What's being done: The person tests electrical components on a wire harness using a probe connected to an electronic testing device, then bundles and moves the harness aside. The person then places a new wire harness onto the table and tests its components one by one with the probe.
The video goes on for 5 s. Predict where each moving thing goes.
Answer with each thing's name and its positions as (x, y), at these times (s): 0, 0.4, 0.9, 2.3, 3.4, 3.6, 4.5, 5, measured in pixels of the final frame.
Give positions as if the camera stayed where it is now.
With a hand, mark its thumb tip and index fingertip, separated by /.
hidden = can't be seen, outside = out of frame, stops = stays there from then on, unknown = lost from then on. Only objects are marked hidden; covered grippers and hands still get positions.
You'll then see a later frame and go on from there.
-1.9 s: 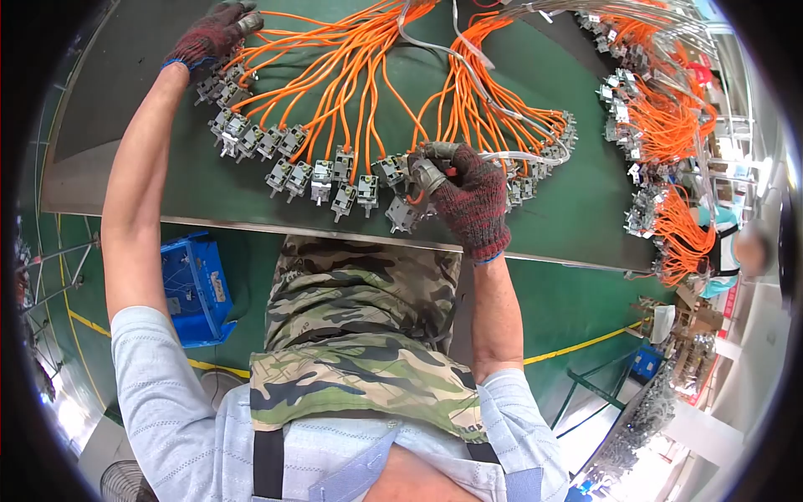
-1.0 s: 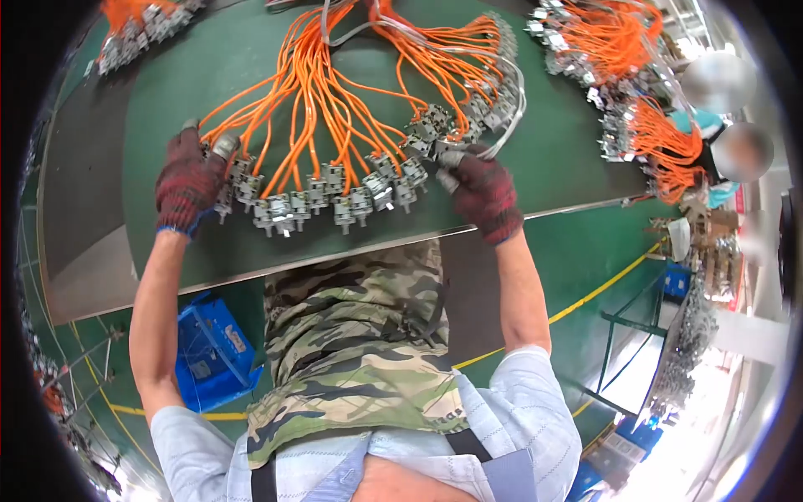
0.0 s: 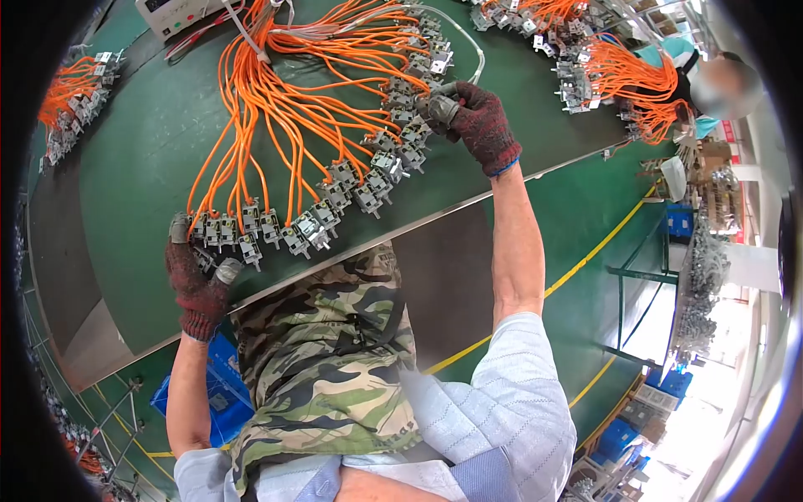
test probe with grey cable: (433, 105) (443, 134) (447, 131) (399, 132) (413, 174) (403, 184) (390, 160) (375, 187)
right hand: (432, 102)/(430, 99) (450, 128)/(448, 125) (454, 126)/(452, 123) (397, 136)/(394, 122) (420, 169)/(423, 158) (408, 176)/(410, 168) (385, 163)/(391, 153) (378, 179)/(380, 169)

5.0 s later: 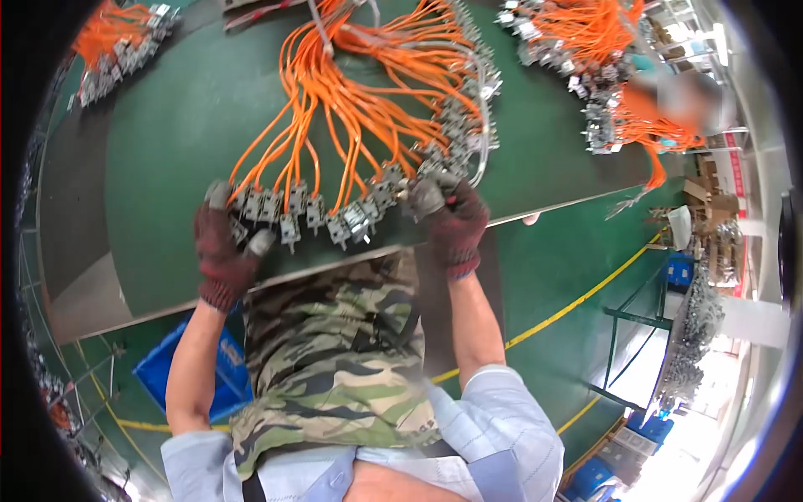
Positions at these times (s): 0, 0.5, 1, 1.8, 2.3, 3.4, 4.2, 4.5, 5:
test probe with grey cable: (418, 193) (418, 197) (412, 196) (439, 168) (451, 152) (398, 173) (388, 214) (385, 211) (366, 211)
orange wire harness bundle: (358, 119) (355, 117) (353, 115) (358, 109) (349, 98) (336, 125) (338, 127) (336, 126) (333, 122)
left hand: (270, 231)/(224, 182) (263, 231)/(225, 184) (259, 233)/(226, 183) (266, 236)/(226, 184) (273, 236)/(226, 187) (289, 248)/(252, 198) stops
right hand: (423, 187)/(425, 179) (428, 188)/(433, 178) (421, 188)/(429, 177) (447, 159)/(451, 144) (452, 166)/(472, 130) (401, 169)/(401, 163) (390, 211)/(395, 195) (386, 213)/(388, 198) (372, 209)/(379, 195)

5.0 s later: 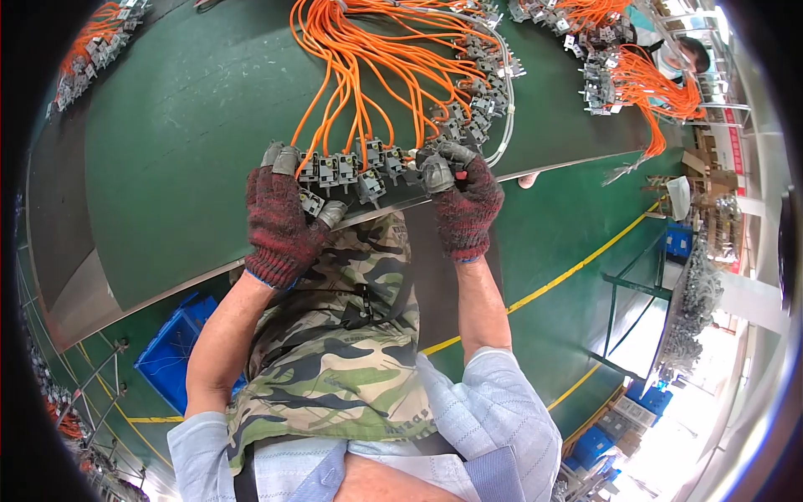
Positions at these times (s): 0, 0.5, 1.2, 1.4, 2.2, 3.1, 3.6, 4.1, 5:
test probe with grey cable: (427, 164) (426, 164) (405, 160) (420, 170) hidden (553, 152) (551, 147) (545, 144) (538, 153)
orange wire harness bundle: (389, 69) (388, 67) (386, 64) (392, 67) (513, 62) (538, 86) stops
left hand: (332, 206)/(293, 150) (332, 206)/(295, 151) (334, 208)/(293, 153) (340, 207)/(298, 151) (480, 168)/(454, 117) (514, 165)/(502, 119) (517, 163)/(499, 119) stops
right hand: (434, 162)/(441, 149) (431, 164)/(440, 150) (409, 162)/(422, 149) (430, 171)/(437, 155) (544, 152)/(542, 144) (557, 152)/(559, 141) (553, 150)/(557, 138) (546, 149)/(550, 136) (541, 157)/(541, 143)

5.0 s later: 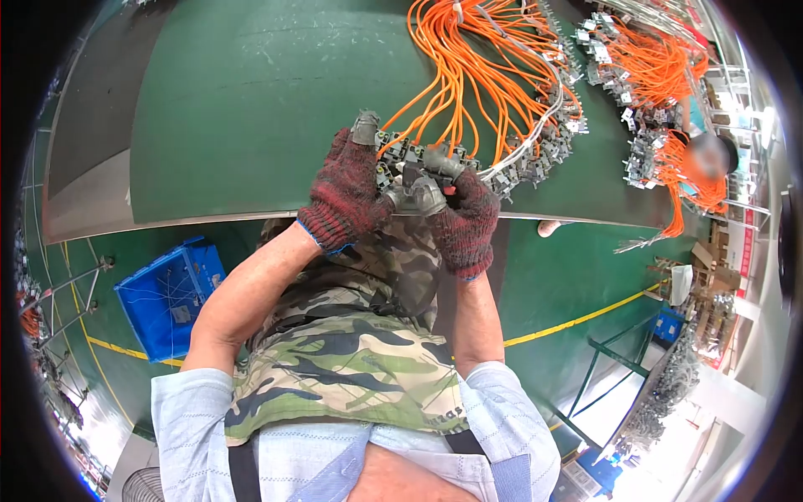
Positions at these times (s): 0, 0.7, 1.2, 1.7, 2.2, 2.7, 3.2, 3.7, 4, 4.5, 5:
test probe with grey cable: (418, 179) (414, 176) (415, 149) (411, 153) (345, 62) (186, 203) (91, 319) (307, 12) outside stops
orange wire harness bundle: (482, 82) (481, 78) (478, 71) (479, 70) (489, 72) (486, 74) (572, 90) (492, 62) (503, 40) (639, 18) (677, 21)
left hand: (400, 192)/(370, 119) (400, 194)/(366, 122) (401, 186)/(369, 123) (400, 191)/(374, 125) (398, 195)/(384, 134) (379, 182)/(370, 140) unknown
right hand: (419, 185)/(429, 163) (414, 184)/(418, 162) (409, 150)/(425, 133) (400, 152)/(417, 135) (348, 71)/(350, 64) (195, 250)/(190, 236) (209, 457)/(162, 434) (454, 1)/outside outside unknown

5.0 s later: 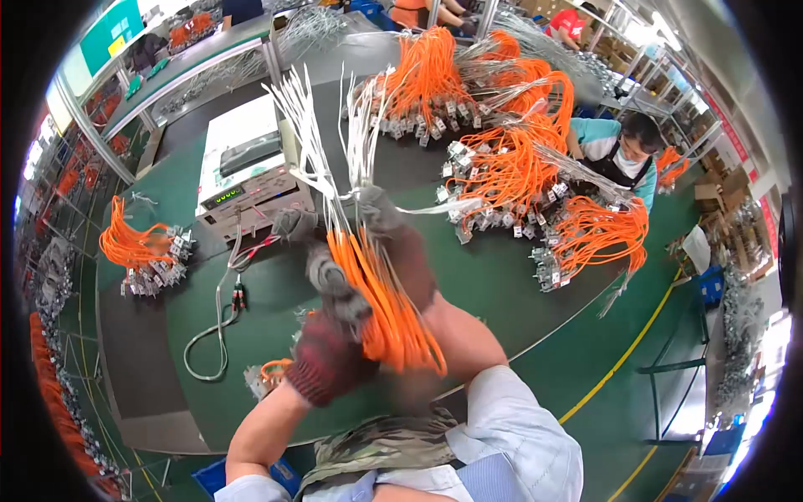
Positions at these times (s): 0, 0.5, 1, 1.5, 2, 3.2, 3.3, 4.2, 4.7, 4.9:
orange wire harness bundle: (383, 301) (410, 245) (418, 208) (423, 74) (392, 99) (417, 97) (407, 89) (405, 84) stops
left hand: (380, 345)/(377, 311) (402, 287)/(401, 265) (407, 267)/(404, 246) (414, 100)/(407, 81) (388, 253)/(379, 230) (384, 257)/(375, 236) (385, 254)/(375, 235) (380, 259)/(371, 240) (133, 252)/(105, 264) (113, 239)/(106, 239)
right hand: (384, 205)/(327, 222) (446, 271)/(440, 224) (395, 235)/(428, 194) (412, 69)/(443, 47) (389, 87)/(391, 82) (402, 103)/(449, 91) (400, 85)/(441, 73) (424, 101)/(429, 101) (158, 182)/(161, 204) (128, 178)/(144, 195)

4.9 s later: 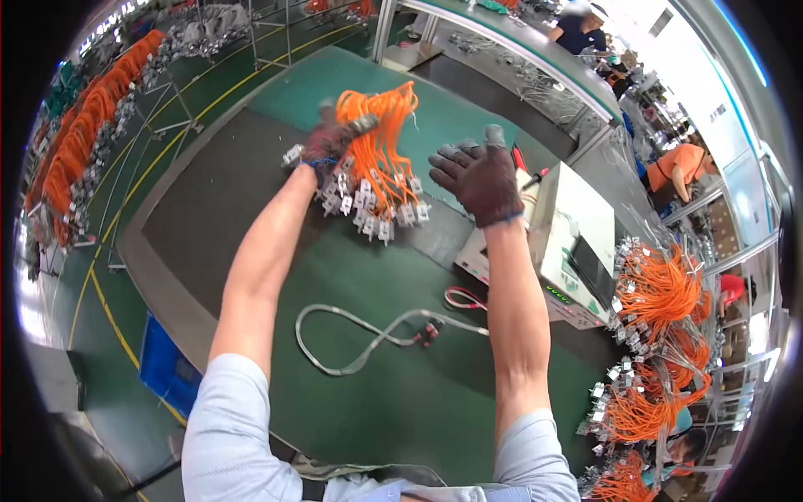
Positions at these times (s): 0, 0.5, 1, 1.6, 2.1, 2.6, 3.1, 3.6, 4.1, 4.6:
orange wire harness bundle: (370, 153) (366, 166) (454, 289) (568, 450) (589, 457) (563, 446) (557, 466) (518, 442) (487, 441) (474, 445)
left hand: (365, 124)/(346, 104) (347, 192)/(354, 172) (271, 340)/(226, 254) (425, 396)/(424, 374) (531, 487)/(555, 472) (530, 475)/(542, 444) (502, 452)/(509, 440) (411, 368)/(411, 332) (517, 444)/(523, 422) (487, 439)/(488, 419)
right hand: (497, 127)/(458, 144) (402, 102)/(354, 112) (440, 304)/(387, 284) (586, 501)/(570, 481) (632, 461)/(631, 441) (586, 443)/(585, 429) (545, 430)/(547, 419) (483, 421)/(488, 413) (433, 424)/(449, 408) (468, 496)/(502, 493)

